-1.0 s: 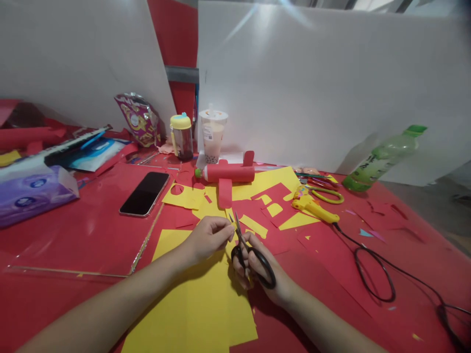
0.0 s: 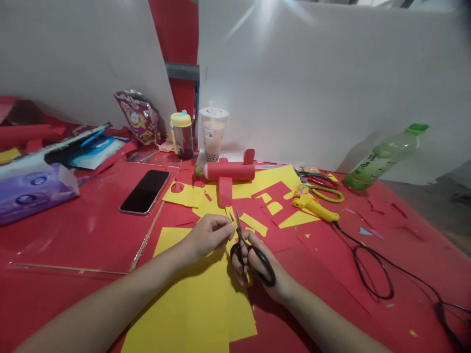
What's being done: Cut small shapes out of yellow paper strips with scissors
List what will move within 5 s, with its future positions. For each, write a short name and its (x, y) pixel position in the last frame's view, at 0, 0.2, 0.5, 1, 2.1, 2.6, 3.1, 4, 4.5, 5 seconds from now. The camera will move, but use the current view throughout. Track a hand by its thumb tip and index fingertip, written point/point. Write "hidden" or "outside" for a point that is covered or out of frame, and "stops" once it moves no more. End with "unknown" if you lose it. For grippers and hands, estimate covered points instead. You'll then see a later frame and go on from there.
black-handled scissors: (246, 248) (245, 247) (245, 247) (245, 248) (243, 252) (253, 233) (246, 246) (256, 238) (253, 238) (246, 248)
small yellow paper piece: (235, 227) (235, 227) (233, 226) (233, 226) (230, 229) (233, 241) (235, 253) (238, 244) (237, 239) (234, 225)
left hand: (237, 227)/(225, 241) (236, 226)/(224, 240) (236, 226)/(223, 240) (237, 227)/(222, 239) (232, 228)/(221, 239) (236, 242)/(221, 250) (232, 257)/(218, 261) (235, 250)/(225, 257) (233, 236)/(223, 247) (235, 223)/(228, 235)
right hand: (249, 250)/(246, 251) (249, 250)/(246, 251) (249, 250)/(246, 250) (249, 251)/(245, 250) (242, 256)/(245, 251) (254, 246)/(254, 232) (230, 261)/(249, 239) (239, 245)/(257, 232) (240, 242)/(254, 235) (245, 254)/(247, 245)

